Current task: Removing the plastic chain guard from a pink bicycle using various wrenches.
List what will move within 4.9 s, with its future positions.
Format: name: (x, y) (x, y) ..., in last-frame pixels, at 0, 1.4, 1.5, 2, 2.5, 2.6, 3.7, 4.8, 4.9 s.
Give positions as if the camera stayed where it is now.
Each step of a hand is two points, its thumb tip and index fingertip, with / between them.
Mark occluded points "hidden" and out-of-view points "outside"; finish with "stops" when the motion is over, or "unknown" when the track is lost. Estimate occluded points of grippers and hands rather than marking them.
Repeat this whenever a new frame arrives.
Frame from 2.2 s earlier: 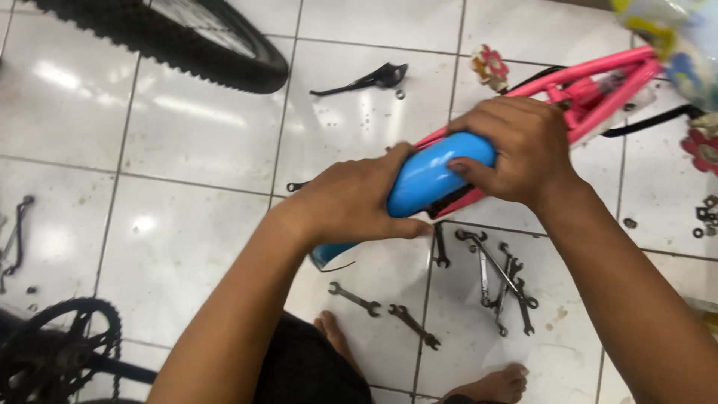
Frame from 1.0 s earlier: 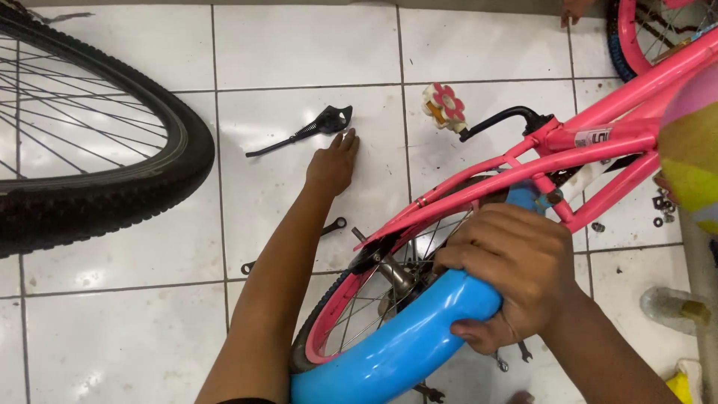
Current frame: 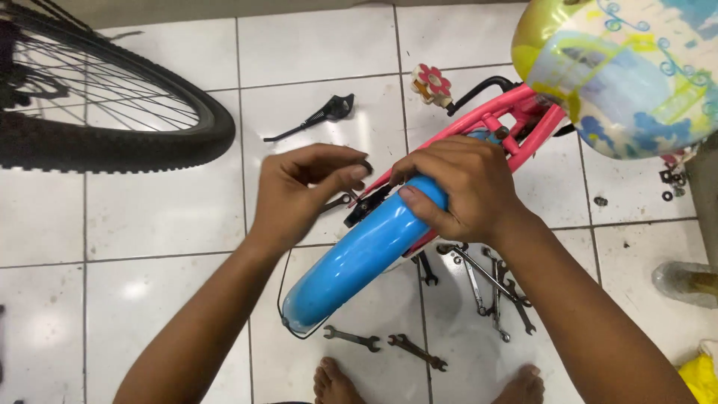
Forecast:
pink child's bicycle with blue fender: (505, 129) (498, 151) (504, 148) (507, 143) (504, 140) (504, 141) (488, 136) (356, 101) (349, 99)
small metal axle nut: (366, 168) (490, 270) (479, 281) (462, 258) (461, 258) (459, 260) (470, 271) (605, 229) (605, 229)
left hand: (362, 178)/(361, 159) (373, 256)/(351, 209) (379, 252)/(355, 204) (383, 237)/(357, 193) (384, 230)/(356, 190) (385, 229)/(356, 188) (377, 226)/(348, 176) unknown
right hand: (404, 190)/(401, 175) (487, 261)/(479, 262) (483, 274)/(476, 274) (458, 260)/(456, 257) (458, 257)/(456, 253) (454, 261)/(455, 252) (458, 270)/(458, 261) (587, 221)/(593, 214) (584, 220)/(593, 212)

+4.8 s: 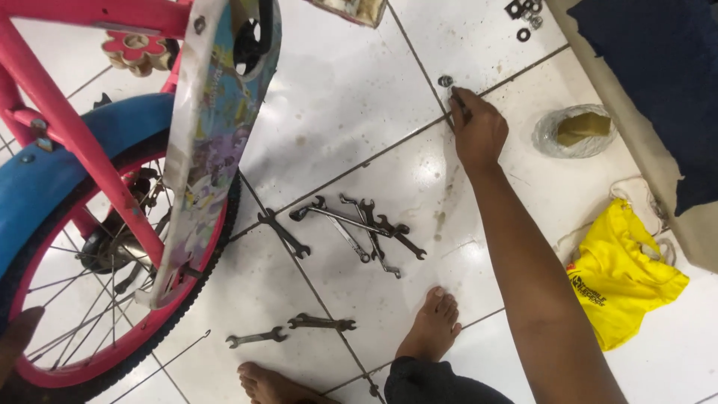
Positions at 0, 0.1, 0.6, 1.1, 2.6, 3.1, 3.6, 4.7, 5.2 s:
pink child's bicycle with blue fender: (105, 139) (104, 139) (105, 136) (107, 142) (87, 149) (109, 143) (136, 139) (130, 127) (73, 192)
small metal axle nut: (462, 109) (464, 109) (465, 106) (455, 107) (463, 99) (466, 94) (460, 103) stops
right hand: (455, 104)/(457, 91) (454, 104)/(457, 89) (453, 108)/(459, 98) (453, 110)/(465, 105) (457, 102)/(465, 89) (454, 108)/(465, 86) (342, 207)/(337, 189) (401, 195)/(411, 161) outside

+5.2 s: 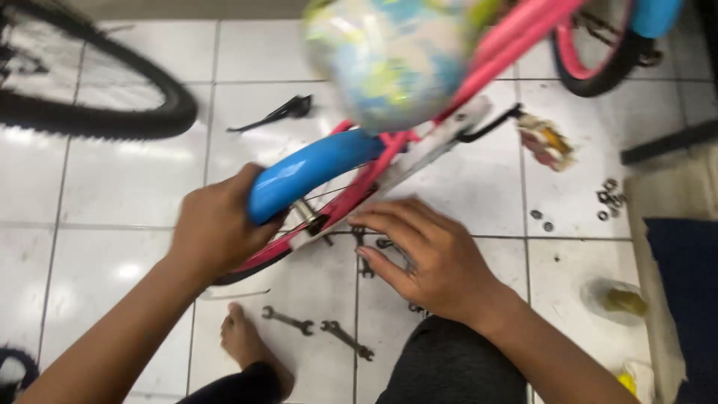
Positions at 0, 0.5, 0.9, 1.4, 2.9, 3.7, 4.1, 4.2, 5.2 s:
pink child's bicycle with blue fender: (398, 135) (384, 137) (393, 125) (400, 133) (425, 125) (418, 129) (387, 151) (385, 152) (415, 122)
rusty open-end wrench: (348, 340) (348, 340) (348, 340) (348, 340) (348, 340) (348, 340) (348, 340) (362, 319) (400, 275)
left hand: (280, 221)/(263, 177) (288, 228)/(272, 187) (293, 223)/(272, 180) (304, 218)/(270, 180) (301, 196)/(273, 152) (299, 196)/(272, 153) (307, 194)/(278, 153) (310, 192)/(278, 150) (305, 195)/(270, 157)
right hand: (368, 250)/(358, 217) (376, 151)/(378, 137) (434, 116)/(469, 76) (413, 109)/(431, 69) (436, 282)/(444, 237) (402, 305)/(403, 274) (380, 362)/(360, 333) (385, 361)/(363, 339) (329, 342)/(310, 321)

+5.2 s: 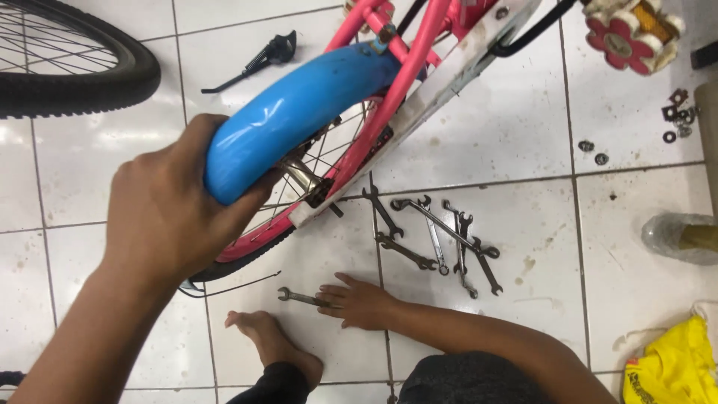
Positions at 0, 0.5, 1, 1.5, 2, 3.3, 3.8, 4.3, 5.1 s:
pink child's bicycle with blue fender: (398, 56) (399, 67) (387, 71) (406, 57) (385, 78) (364, 5) (371, 4) (366, 3) (397, 44)
black kickstand: (258, 62) (258, 62) (258, 62) (258, 62) (258, 62) (258, 62) (270, 87) (265, 110) (121, 196)
dark offset ring wrench: hidden hidden hidden hidden hidden (283, 145) (266, 123) (278, 123) (162, 216)
grey open-end wrench: (305, 299) (371, 220) (404, 208) hidden hidden hidden hidden hidden hidden
dark open-end wrench: (383, 212) (396, 203) (414, 197) hidden hidden hidden hidden hidden hidden
long chrome ring wrench: (445, 228) (445, 228) (456, 217) hidden hidden hidden hidden hidden hidden
left hand: (275, 172)/(223, 130) (269, 170)/(224, 117) (265, 166)/(222, 119) (277, 187)/(234, 142) (279, 226)/(237, 158) (282, 166)/(274, 157) (288, 103)/(280, 98) (273, 137)/(268, 129) (167, 247)/(143, 241)
right hand: (343, 326)/(320, 307) (402, 247)/(383, 231) (428, 238)/(419, 216) (361, 231)/(334, 219) (250, 215)/(238, 131) (282, 185)/(302, 126) (294, 194)/(314, 137) (286, 180)/(308, 125) (275, 185)/(285, 116)

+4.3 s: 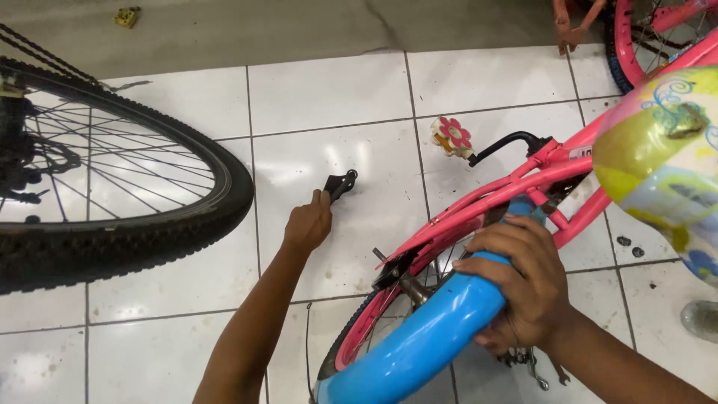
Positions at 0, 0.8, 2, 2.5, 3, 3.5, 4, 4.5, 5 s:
pink child's bicycle with blue fender: (550, 189) (607, 251) (565, 243) (557, 230) (550, 235) (596, 220) (572, 208) (558, 196) (560, 206)
black kickstand: (331, 189) (355, 380) (449, 295) (444, 283) (460, 301) (480, 321) (480, 321) (480, 321) (455, 300)
dark offset ring wrench: (333, 195) (324, 311) hidden hidden (449, 303) (437, 309) stops
left hand: (325, 207)/(321, 199) (334, 395)/(320, 395) (434, 317)/(431, 301) (431, 306)/(430, 287) (452, 351)/(457, 331) (453, 322)/(423, 268) (446, 313)/(421, 261) (437, 293)/(411, 252) (440, 296)/(424, 251)
right hand: (464, 335)/(460, 267) (466, 348)/(467, 276) (469, 307)/(471, 249) (462, 294)/(469, 239) (463, 297)/(466, 240) (472, 312)/(475, 253) (490, 306)/(499, 264) (498, 305)/(477, 284) (462, 295)/(437, 279)

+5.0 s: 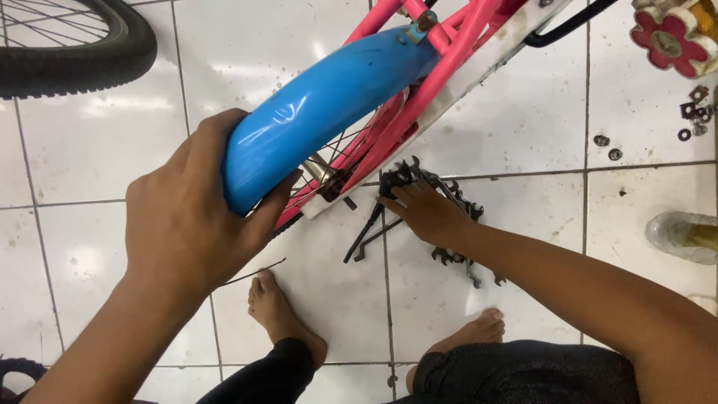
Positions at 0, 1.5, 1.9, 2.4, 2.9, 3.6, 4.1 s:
pink child's bicycle with blue fender: (426, 50) (430, 46) (395, 52) (347, 30) (373, 33) (438, 48) (439, 41)
black kickstand: (377, 210) (460, 208) (560, 213) (575, 218) stops
left hand: (288, 178)/(238, 113) (268, 173)/(218, 99) (257, 175)/(212, 103) (206, 152)/(186, 148) (245, 169)/(227, 142) (285, 171)/(232, 100) (282, 165)/(235, 101)
right hand: (410, 215)/(383, 198) (478, 217)/(478, 198) (560, 235)/(567, 227) (568, 241)/(580, 234) (487, 237)/(500, 220) (432, 224)/(434, 217) (419, 250)/(417, 241)

